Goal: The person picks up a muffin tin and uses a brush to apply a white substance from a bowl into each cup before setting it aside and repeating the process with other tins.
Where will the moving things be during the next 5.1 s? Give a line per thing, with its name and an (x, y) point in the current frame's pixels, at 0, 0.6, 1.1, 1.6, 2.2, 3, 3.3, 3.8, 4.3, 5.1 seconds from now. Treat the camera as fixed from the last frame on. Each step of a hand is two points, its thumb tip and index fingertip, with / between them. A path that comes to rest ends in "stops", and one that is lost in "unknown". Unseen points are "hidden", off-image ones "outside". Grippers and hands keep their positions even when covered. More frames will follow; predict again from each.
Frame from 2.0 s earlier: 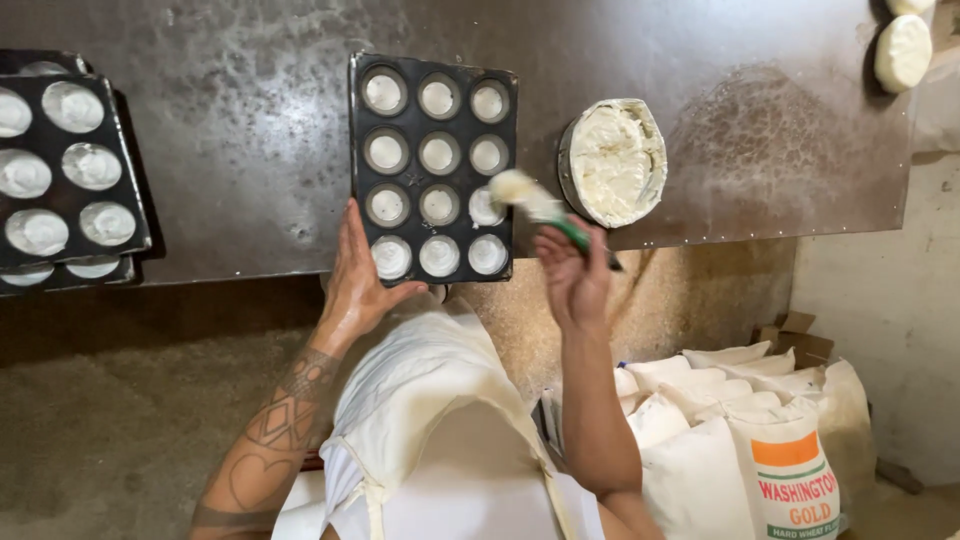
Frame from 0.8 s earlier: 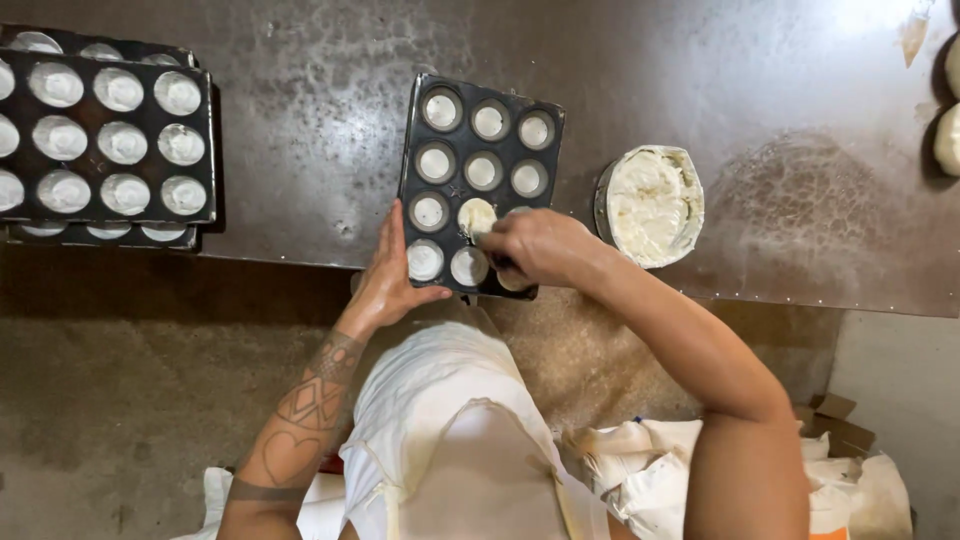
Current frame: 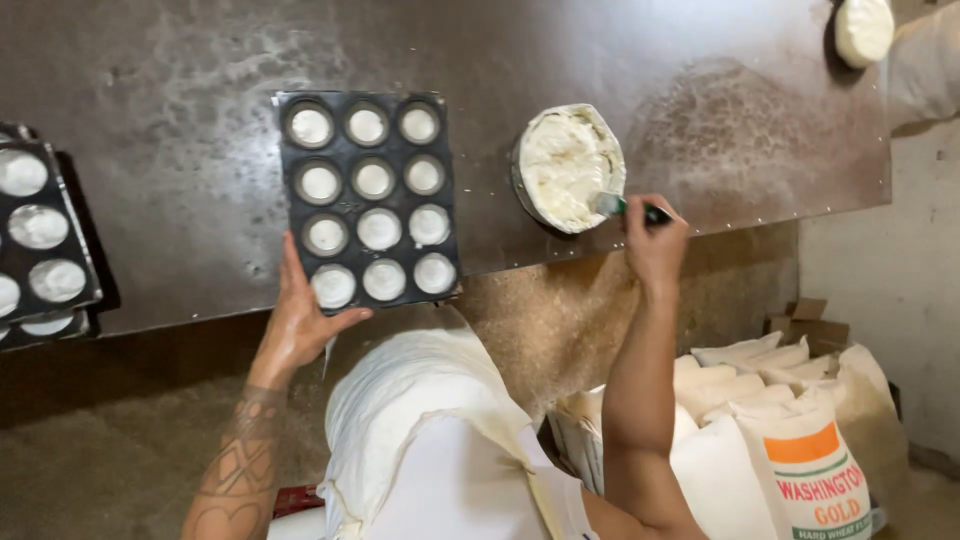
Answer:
green-handled brush: (624, 207) (447, 260) (329, 214) (586, 242) (594, 211) (480, 181) (641, 207) (580, 206) (383, 190) (629, 199)
left hand: (371, 318)/(281, 231) (375, 320)/(286, 233) (376, 320)/(293, 233) (382, 320)/(300, 231) (375, 319)/(286, 232) (371, 322)/(285, 234) (369, 317)/(279, 232) (380, 317)/(290, 231) stops
right hand: (632, 200)/(627, 208) (481, 293)/(459, 270) (310, 210)/(325, 212) (609, 239)/(598, 237) (593, 215)/(593, 203) (514, 171)/(486, 172) (656, 204)/(644, 207) (587, 216)/(586, 202) (390, 203)/(383, 191) (641, 187)/(632, 194)

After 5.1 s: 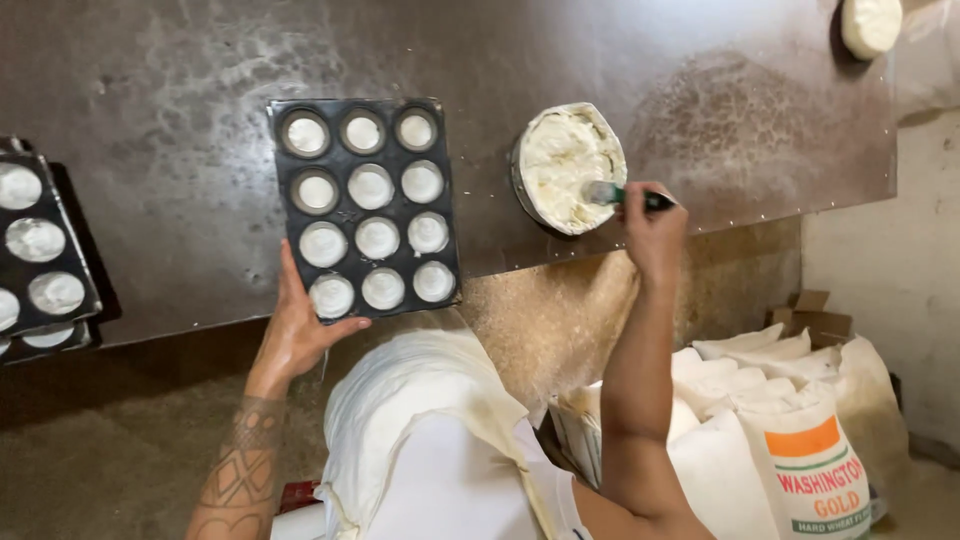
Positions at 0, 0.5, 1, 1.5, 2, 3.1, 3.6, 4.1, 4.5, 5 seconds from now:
green-handled brush: (622, 197) (546, 208) (304, 198) (539, 210) (587, 191) (475, 139) (613, 199) (460, 185) (354, 116) (536, 174)
right hand: (634, 184)/(626, 191) (558, 218)/(556, 202) (303, 212)/(297, 206) (588, 215)/(558, 201) (589, 179)/(581, 188) (516, 136)/(486, 133) (617, 187)/(616, 195) (484, 217)/(473, 192) (341, 118)/(357, 120) (561, 175)/(548, 161)

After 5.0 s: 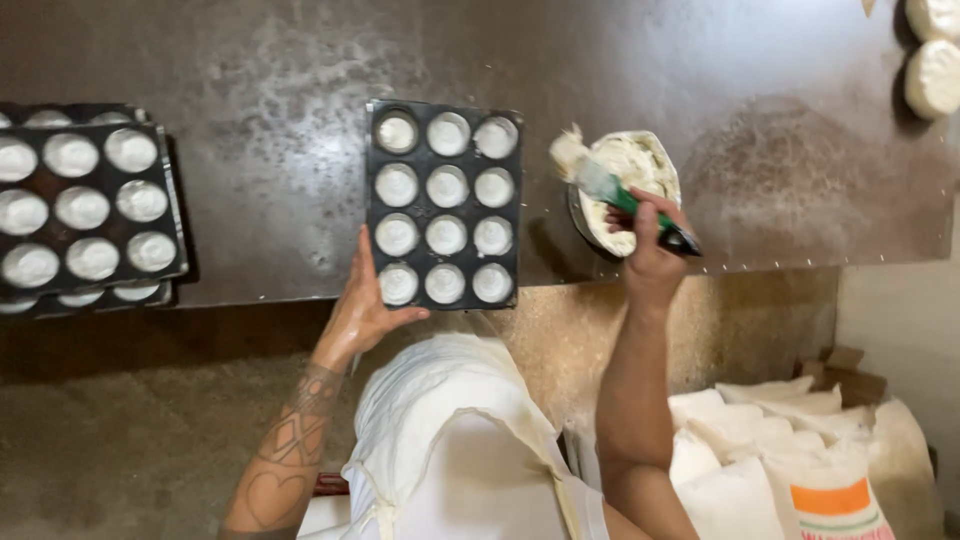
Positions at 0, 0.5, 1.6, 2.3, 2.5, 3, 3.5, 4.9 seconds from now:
green-handled brush: (622, 198) (663, 232) (476, 136) (555, 265) (597, 261) (583, 256) (554, 272) (691, 244)
dark twelve-cup muffin tin: (446, 207) (446, 207) (446, 207) (481, 210) (483, 204) (110, 211) (115, 191) (119, 188)
left hand: (429, 317)/(357, 226) (436, 313)/(370, 220) (427, 323)/(355, 225) (418, 304)/(399, 281) (406, 282)/(398, 255) (25, 324)/(20, 307) (12, 289)/(4, 279) (463, 314)/(394, 233)
right hand: (648, 201)/(634, 187) (664, 217)/(663, 221) (520, 150)/(494, 140) (598, 278)/(567, 261) (651, 281)/(617, 255) (616, 281)/(601, 247) (580, 295)/(568, 264) (706, 233)/(691, 237)

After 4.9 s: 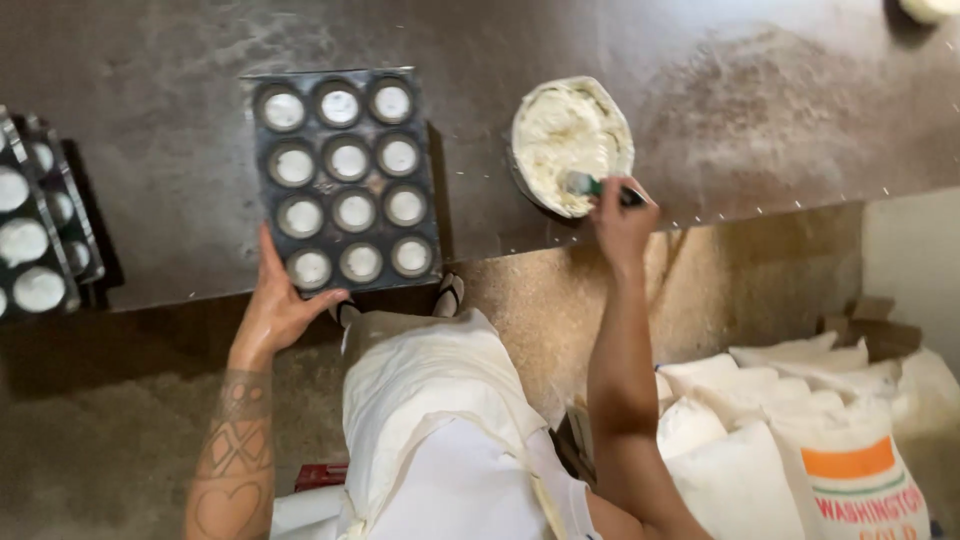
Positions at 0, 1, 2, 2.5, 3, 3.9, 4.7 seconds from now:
green-handled brush: (597, 189) (510, 258) (406, 269) (379, 237) (617, 190) (307, 275) (607, 194)
right hand: (609, 174)/(597, 182) (556, 275)/(525, 260) (440, 303)/(414, 283) (371, 210)/(374, 229) (628, 184)/(622, 187) (342, 300)/(310, 293) (620, 186)/(611, 188)

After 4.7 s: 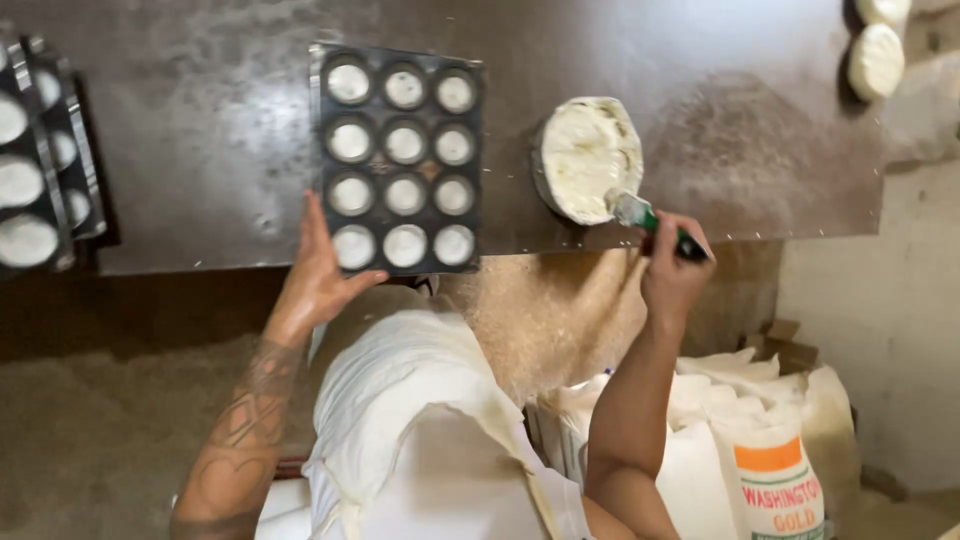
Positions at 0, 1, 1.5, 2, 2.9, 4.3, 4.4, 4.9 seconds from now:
green-handled brush: (653, 224) (468, 195) (638, 230) (639, 200) (447, 178) (372, 203) (352, 182) (573, 199)
right hand: (669, 219)/(655, 219) (460, 201)/(462, 199) (664, 231)/(644, 217) (654, 190)/(640, 194) (463, 150)/(446, 169) (386, 226)/(377, 209) (344, 185)/(355, 176) (605, 195)/(588, 191)

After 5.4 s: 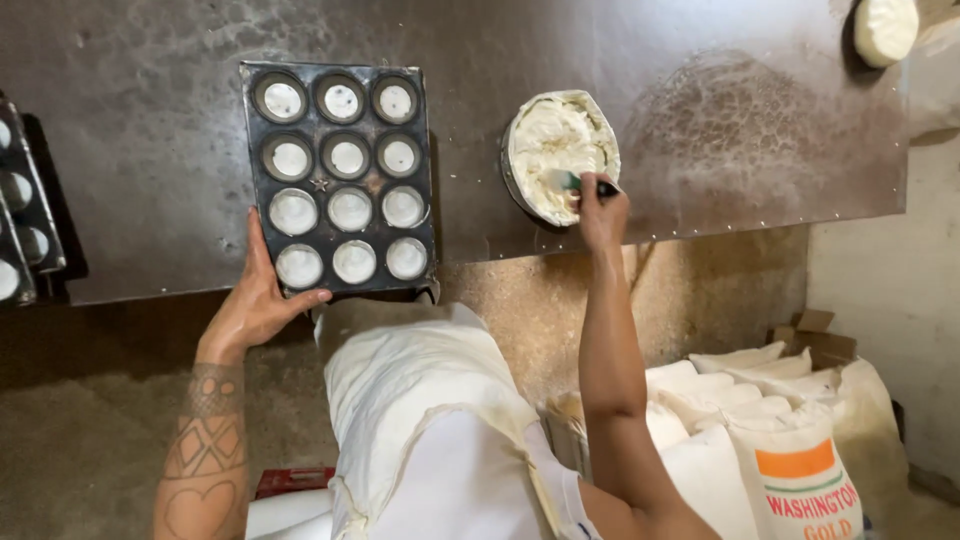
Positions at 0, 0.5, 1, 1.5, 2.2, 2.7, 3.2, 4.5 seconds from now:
green-handled brush: (581, 183) (402, 169) (436, 153) (583, 170) (349, 166) (431, 153) (574, 171) (492, 172)
left hand: (329, 299)/(245, 212) (320, 293)/(226, 209) (322, 298)/(235, 211) (319, 292)/(224, 208) (324, 296)/(236, 208) (318, 297)/(223, 209) (326, 293)/(235, 204) (323, 301)/(233, 211)
right hand: (587, 172)/(579, 181) (423, 209)/(404, 181) (467, 142)/(441, 145) (588, 158)/(585, 167) (398, 193)/(352, 178) (476, 164)/(449, 151) (581, 160)/(577, 168) (532, 179)/(507, 161)

